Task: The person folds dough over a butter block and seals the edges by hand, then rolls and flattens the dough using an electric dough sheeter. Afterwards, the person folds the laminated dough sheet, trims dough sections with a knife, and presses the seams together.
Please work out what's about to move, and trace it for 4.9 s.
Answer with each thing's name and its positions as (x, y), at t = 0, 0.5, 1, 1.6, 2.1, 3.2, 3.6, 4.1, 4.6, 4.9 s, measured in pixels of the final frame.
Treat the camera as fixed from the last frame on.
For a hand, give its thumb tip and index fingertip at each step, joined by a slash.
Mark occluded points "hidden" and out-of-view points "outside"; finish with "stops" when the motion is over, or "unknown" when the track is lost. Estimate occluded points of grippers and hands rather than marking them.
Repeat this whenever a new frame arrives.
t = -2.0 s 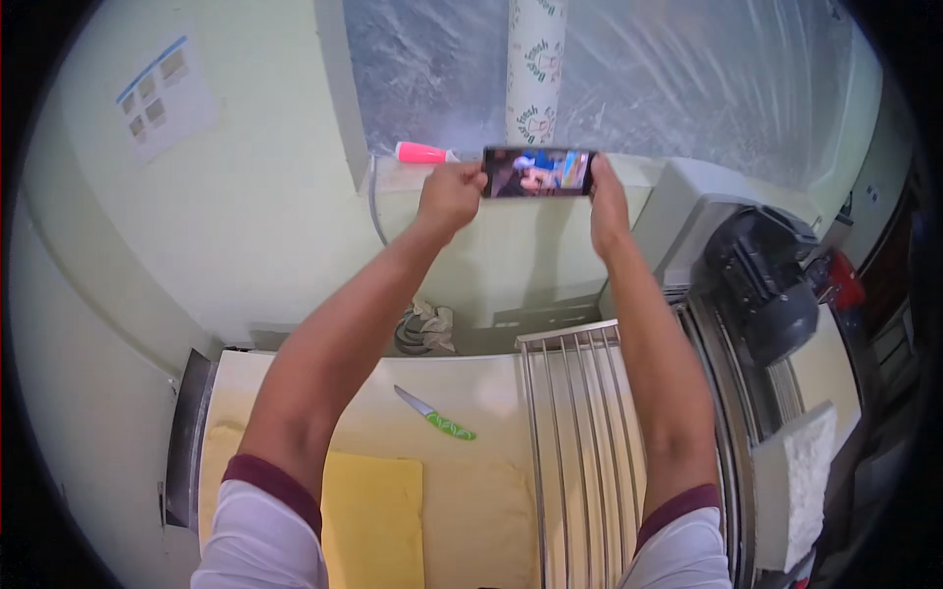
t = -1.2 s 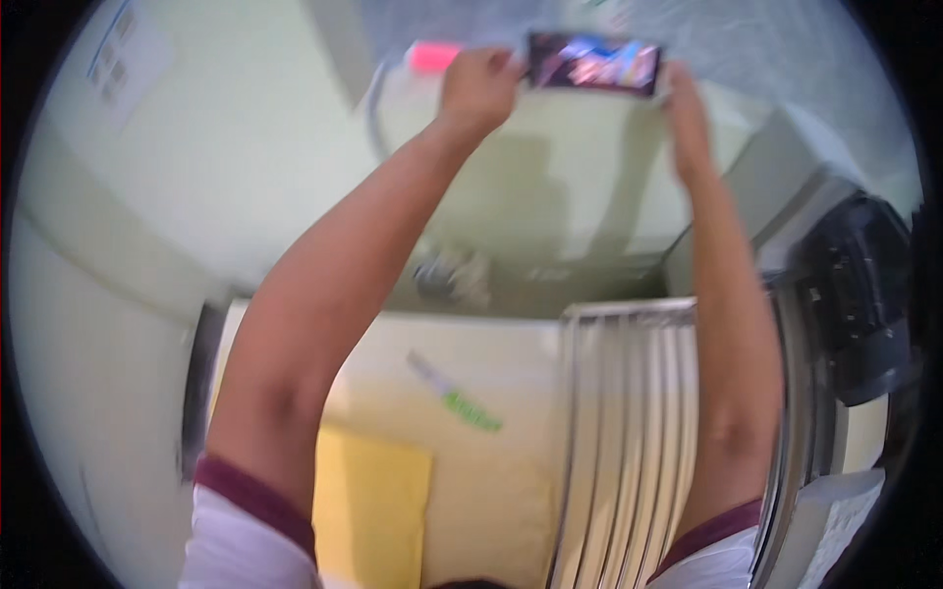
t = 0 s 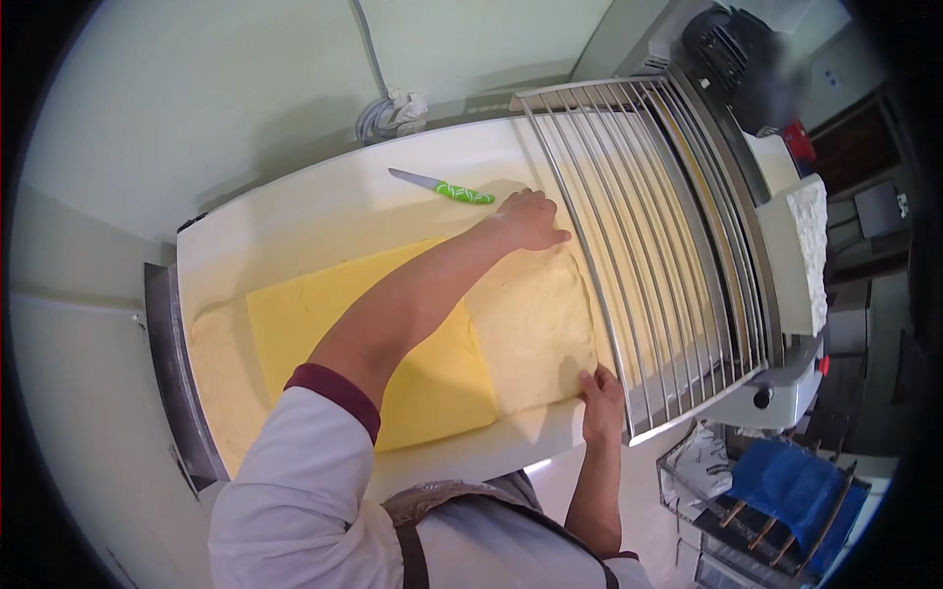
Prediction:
pale dough sheet: (398, 342) (393, 351) (359, 354) (349, 360) (345, 362) (366, 356) (360, 358) stops
left hand: (564, 232)/(542, 217) (570, 233)/(544, 231) (355, 208)/(359, 250) (373, 327)/(347, 296) (415, 339)/(371, 299) (348, 258)/(345, 259) (363, 254)/(355, 261) (390, 244)/(383, 249) (406, 235)/(395, 245) (414, 234)/(405, 242)
right hand: (575, 372)/(586, 359) (577, 361)/(584, 344) (414, 432)/(406, 414) (368, 265)/(368, 243) (320, 260)/(338, 253) (359, 254)/(368, 258) (371, 251)/(378, 248) (395, 243)/(403, 242) (414, 233)/(423, 232) (424, 232)/(427, 229)

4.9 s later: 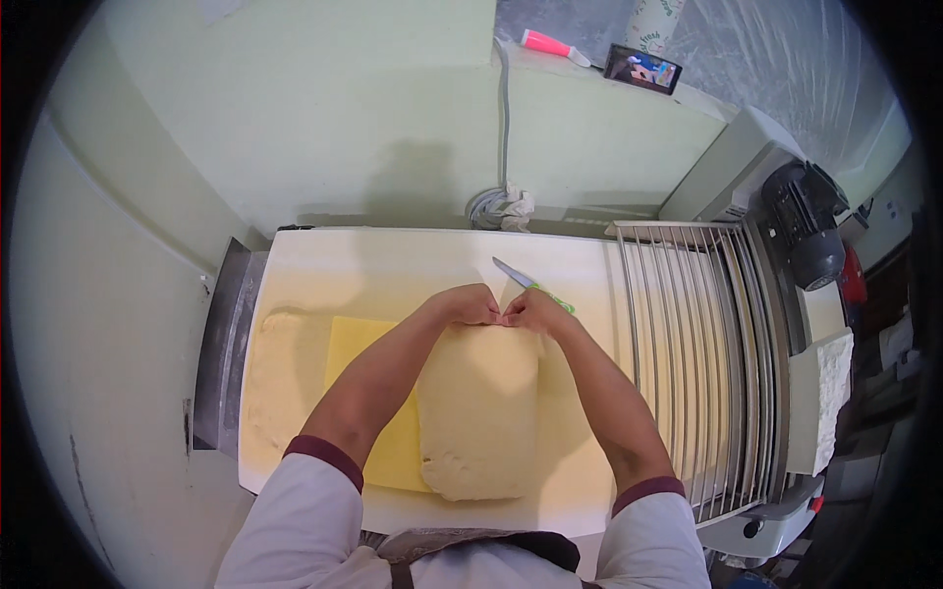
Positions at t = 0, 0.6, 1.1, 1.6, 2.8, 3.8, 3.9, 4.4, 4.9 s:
left hand: (497, 319)/(486, 323) (517, 319)/(515, 325) (532, 315)/(531, 314) (395, 422)/(404, 419) (449, 473)/(451, 467) (418, 472)/(426, 472) (412, 475)/(421, 475) (414, 470)/(419, 468) (439, 477)/(442, 471)
right hand: (506, 320)/(508, 318) (552, 377)/(554, 367) (554, 387)/(552, 380) (462, 488)/(454, 467) (500, 446)/(510, 410) (441, 499)/(441, 488) (441, 483)/(436, 474) (449, 477)/(442, 476) (470, 478)/(463, 479)

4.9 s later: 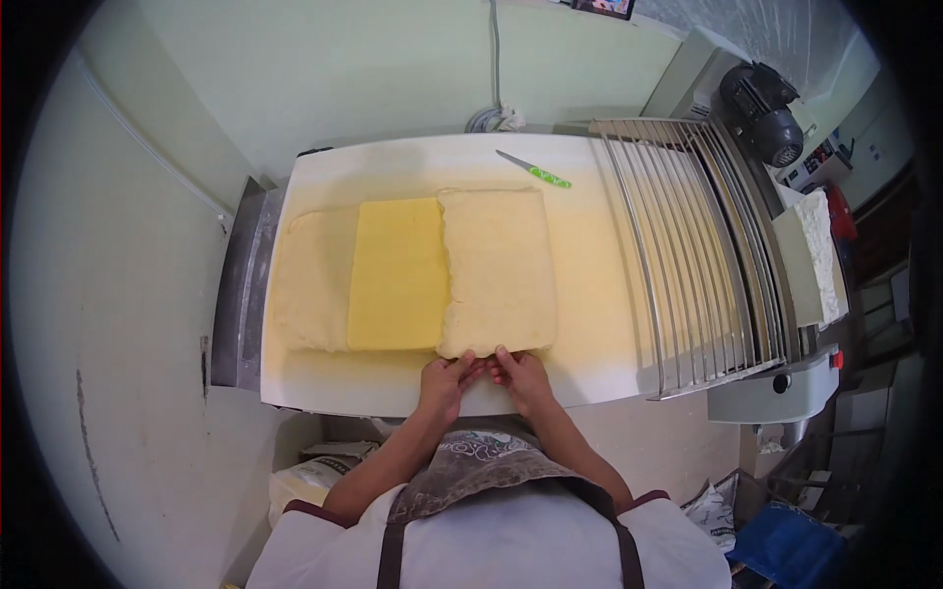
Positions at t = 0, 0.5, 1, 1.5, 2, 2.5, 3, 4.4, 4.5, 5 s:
left hand: (468, 349)/(470, 346) (491, 353)/(492, 348) (507, 350)/(507, 345) (524, 353)/(525, 349) (521, 349)/(518, 343) (517, 353)/(515, 347) (515, 352)/(519, 350) (476, 296)/(446, 273) (461, 299)/(433, 281) (464, 318)/(443, 304)
right hand: (499, 347)/(491, 354) (514, 343)/(508, 349) (527, 343)/(522, 352) (537, 344)/(531, 354) (544, 344)/(536, 358) (545, 352)/(539, 363) (530, 350)/(526, 364) (486, 292)/(497, 247) (477, 296)/(487, 249) unknown

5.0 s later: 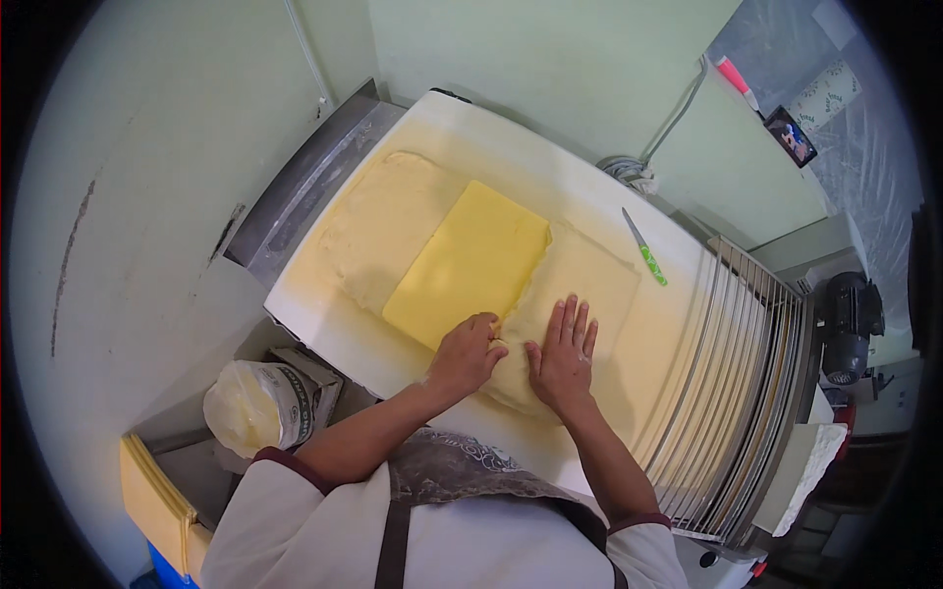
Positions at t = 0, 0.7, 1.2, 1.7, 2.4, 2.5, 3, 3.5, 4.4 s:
pale dough sheet: (480, 280) (469, 274) (451, 270) (454, 246) (507, 303) (513, 298) (518, 289) (520, 294) (505, 302)
left hand: (507, 351)/(496, 326) (347, 259)/(333, 240) (366, 241)/(348, 240) (365, 236)/(355, 220) (496, 211)/(504, 186) (492, 205)/(506, 177) (518, 223)/(525, 208) (535, 230)/(536, 220) (527, 224)/(522, 225)

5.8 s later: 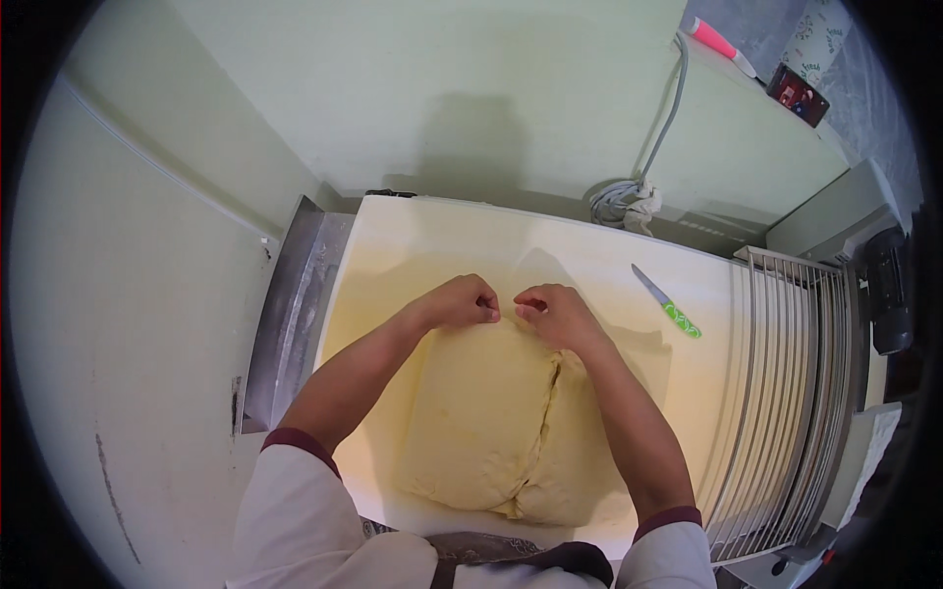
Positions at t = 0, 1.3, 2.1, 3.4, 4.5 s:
pale dough sheet: (530, 423) (535, 422) (536, 420) (524, 436) (534, 443)
left hand: (494, 316)/(491, 312) (504, 300)/(507, 300) (579, 324)/(577, 314) (430, 427)/(428, 392) (463, 459)/(475, 423)
right hand: (523, 309)/(524, 298) (565, 425)/(575, 403) (527, 413)/(574, 389) (498, 488)/(520, 476) (474, 500)/(497, 484)

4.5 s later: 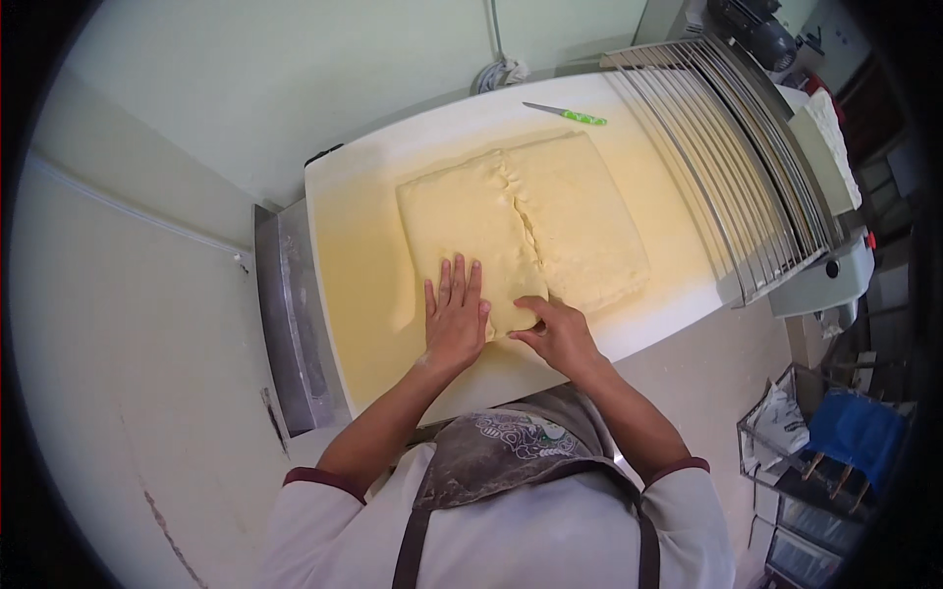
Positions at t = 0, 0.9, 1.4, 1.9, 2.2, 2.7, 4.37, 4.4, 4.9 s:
left hand: (482, 300)/(473, 261) (519, 305)/(535, 273) (545, 303)/(552, 309) (543, 310)/(550, 311) (540, 310)/(541, 311) (527, 316)/(531, 317) (480, 329)/(487, 332) (479, 330)/(486, 333) (461, 332)/(470, 336)
right hand: (514, 327)/(522, 296) (556, 315)/(549, 303) (580, 311)/(580, 305) (565, 303)/(574, 301) (550, 306)/(558, 300) (542, 308)/(543, 303) (505, 325)/(506, 319) stops

